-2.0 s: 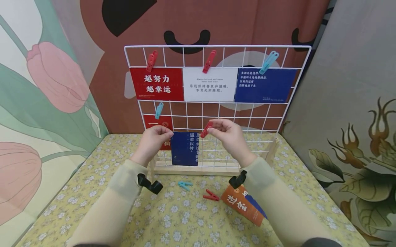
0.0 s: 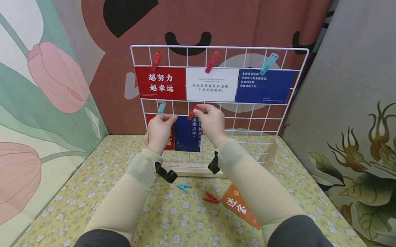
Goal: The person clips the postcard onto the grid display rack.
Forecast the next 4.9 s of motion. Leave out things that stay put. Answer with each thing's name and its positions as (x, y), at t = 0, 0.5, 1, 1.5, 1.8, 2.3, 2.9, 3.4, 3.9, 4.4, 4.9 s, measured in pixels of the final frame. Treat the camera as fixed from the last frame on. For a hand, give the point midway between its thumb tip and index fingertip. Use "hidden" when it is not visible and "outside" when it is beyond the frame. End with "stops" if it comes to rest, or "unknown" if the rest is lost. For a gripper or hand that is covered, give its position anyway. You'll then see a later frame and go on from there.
dark blue postcard with two lines of large text: (265, 184) (265, 184) (265, 184) (265, 184) (265, 184) (265, 184) (265, 184) (279, 189) (276, 190) (272, 192) (271, 190)
left hand: (177, 116) (177, 116) (177, 122) (182, 139) (191, 152) (208, 174) (222, 194) (221, 194) (209, 191) (211, 196) (213, 192)
right hand: (196, 108) (196, 107) (201, 113) (211, 133) (218, 148) (237, 168) (269, 193) (289, 215) stops

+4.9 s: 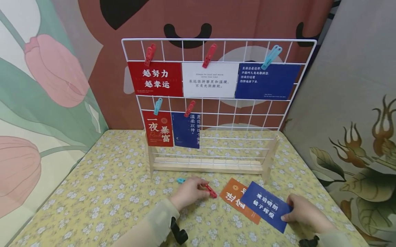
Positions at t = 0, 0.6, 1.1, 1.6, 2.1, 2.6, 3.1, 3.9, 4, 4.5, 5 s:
dark blue postcard with two lines of large text: (266, 207) (263, 202) (257, 191) (243, 167) (231, 145) (224, 134) (223, 129) stops
red clothespin: (210, 191) (209, 191) (207, 184) (203, 172) (205, 152) (209, 129) (210, 114) (212, 109) (212, 110) (213, 112) (215, 111)
left hand: (212, 189) (210, 188) (208, 183) (203, 171) (205, 151) (208, 128) (210, 111) (212, 107) (212, 107) (213, 108) (216, 109)
right hand: (285, 213) (286, 197) (280, 182) (267, 158) (255, 135) (247, 124) (246, 119) stops

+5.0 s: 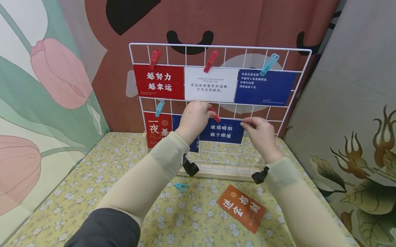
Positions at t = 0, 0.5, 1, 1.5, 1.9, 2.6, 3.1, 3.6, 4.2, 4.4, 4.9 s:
light blue clothespin: (181, 187) (181, 187) (181, 187) (181, 187) (181, 187) (181, 187) (184, 183) (186, 183) (187, 182) (187, 181) (186, 178)
left hand: (216, 113) (214, 113) (203, 125) (198, 143) (198, 162) (183, 175) (190, 184) (192, 186) (192, 185) (193, 182) (192, 179)
right hand: (244, 122) (245, 121) (249, 127) (247, 147) (246, 169) (235, 187) (233, 188) (232, 188) (232, 188) (232, 189) (231, 185)

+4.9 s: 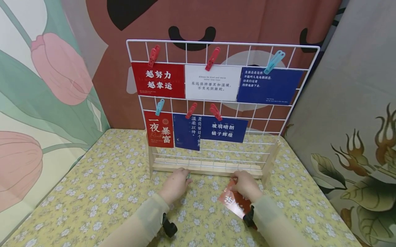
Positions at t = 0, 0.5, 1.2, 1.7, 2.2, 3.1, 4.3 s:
orange postcard: (239, 202) (249, 201) (257, 199) (257, 183) (258, 161) (260, 139) (262, 139)
light blue clothespin: (187, 178) (186, 178) (201, 179) (214, 170) (225, 157) (243, 127) (249, 118)
left hand: (193, 177) (194, 178) (205, 175) (217, 167) (229, 154) (247, 123) (250, 108)
right hand: (232, 184) (245, 174) (263, 174) (269, 163) (277, 143) (281, 124) (282, 122)

